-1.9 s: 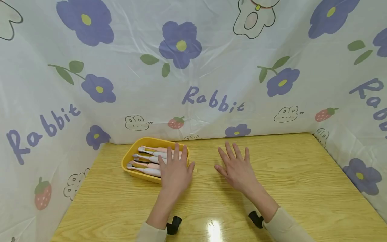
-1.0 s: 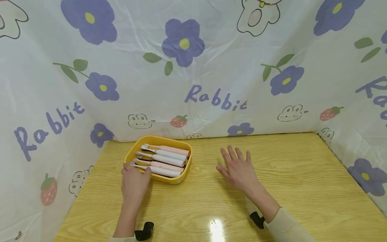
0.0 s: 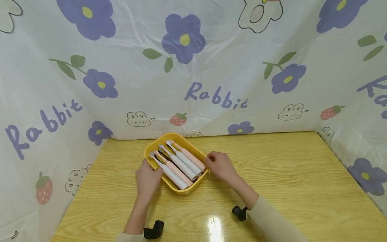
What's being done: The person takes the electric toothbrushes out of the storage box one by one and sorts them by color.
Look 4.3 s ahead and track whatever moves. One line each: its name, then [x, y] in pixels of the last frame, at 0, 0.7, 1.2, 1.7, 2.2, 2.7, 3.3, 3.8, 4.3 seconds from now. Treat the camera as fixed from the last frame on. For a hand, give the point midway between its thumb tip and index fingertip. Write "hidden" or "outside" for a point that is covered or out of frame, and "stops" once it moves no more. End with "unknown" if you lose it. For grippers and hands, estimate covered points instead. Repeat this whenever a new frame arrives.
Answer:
yellow storage box: [177, 163] [196, 177] [203, 188] [207, 190] stops
white electric toothbrush: [181, 164] [198, 179] [202, 189] stops
pink electric toothbrush: [176, 170] [190, 182] [194, 191] [197, 195] stops
white electric toothbrush: [170, 173] [183, 184] [187, 193] [190, 195] stops
white electric toothbrush: [186, 160] [204, 176] [208, 187] [213, 191] stops
pink electric toothbrush: [190, 156] [210, 173] [216, 184] [219, 190] stops
left hand: [151, 163] [165, 167] [171, 173] [176, 172] [177, 172] [179, 172] [179, 176] stops
right hand: [200, 158] [215, 175] [221, 190] [225, 197] [225, 196] [214, 165] [201, 158] [200, 157] [198, 157]

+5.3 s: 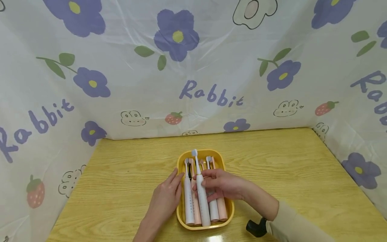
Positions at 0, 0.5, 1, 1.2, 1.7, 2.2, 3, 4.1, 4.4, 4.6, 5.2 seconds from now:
white electric toothbrush: [201, 192] [209, 178] [231, 155] [239, 147] [243, 140] stops
pink electric toothbrush: [196, 200] [196, 200] [196, 200] [196, 200] [196, 200] [196, 200] [196, 200] [196, 200] [195, 193] stops
right hand: [192, 179] [201, 167] [224, 147] [232, 139] [236, 136] [234, 136] [237, 140] [190, 161] [193, 160] [192, 160] [189, 176]

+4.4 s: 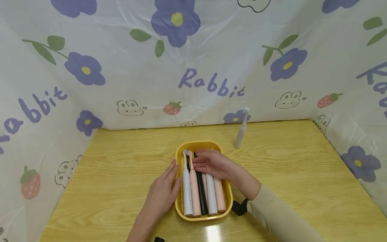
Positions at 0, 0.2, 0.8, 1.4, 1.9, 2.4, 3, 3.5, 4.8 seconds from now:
pink electric toothbrush: [194, 186] [194, 186] [196, 185] [201, 172] [233, 150] [260, 142] [274, 132] stops
right hand: [192, 152] [190, 153] [187, 169] [194, 161] [228, 140] [254, 133] [268, 124] [269, 123] [284, 116]

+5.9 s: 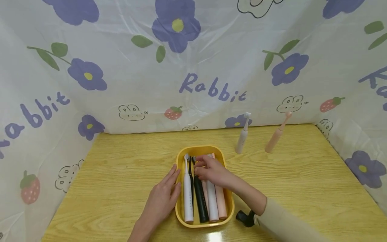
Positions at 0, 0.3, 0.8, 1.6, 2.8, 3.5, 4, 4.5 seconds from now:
white electric toothbrush: [188, 192] [188, 192] [187, 190] [193, 189] [248, 141] stops
right hand: [190, 163] [185, 163] [183, 166] [183, 179] [240, 138] [239, 138] [241, 140] [230, 144]

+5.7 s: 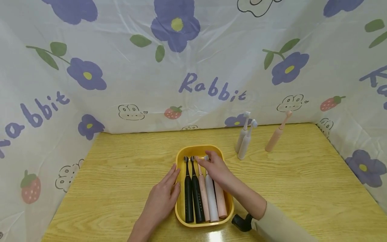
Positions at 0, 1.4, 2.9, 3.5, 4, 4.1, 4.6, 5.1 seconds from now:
white electric toothbrush: [210, 191] [209, 188] [246, 150] [253, 149] [249, 149] stops
right hand: [196, 154] [201, 153] [238, 147] [245, 147] [242, 146] [242, 146] [243, 149] [206, 161]

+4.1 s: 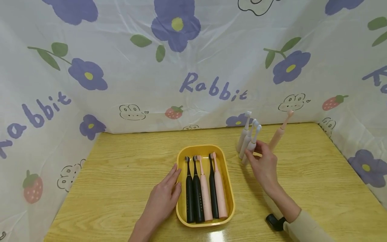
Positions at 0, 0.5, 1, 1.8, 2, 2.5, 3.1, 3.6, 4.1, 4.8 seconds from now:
pink electric toothbrush: [219, 188] [219, 188] [219, 188] [217, 188] [214, 188] [212, 188] [218, 184] [235, 169] [259, 161] [287, 145]
right hand: [243, 146] [244, 149] [207, 161] [203, 156] [200, 157] [194, 173] [206, 171] [228, 151] [254, 144] [282, 132]

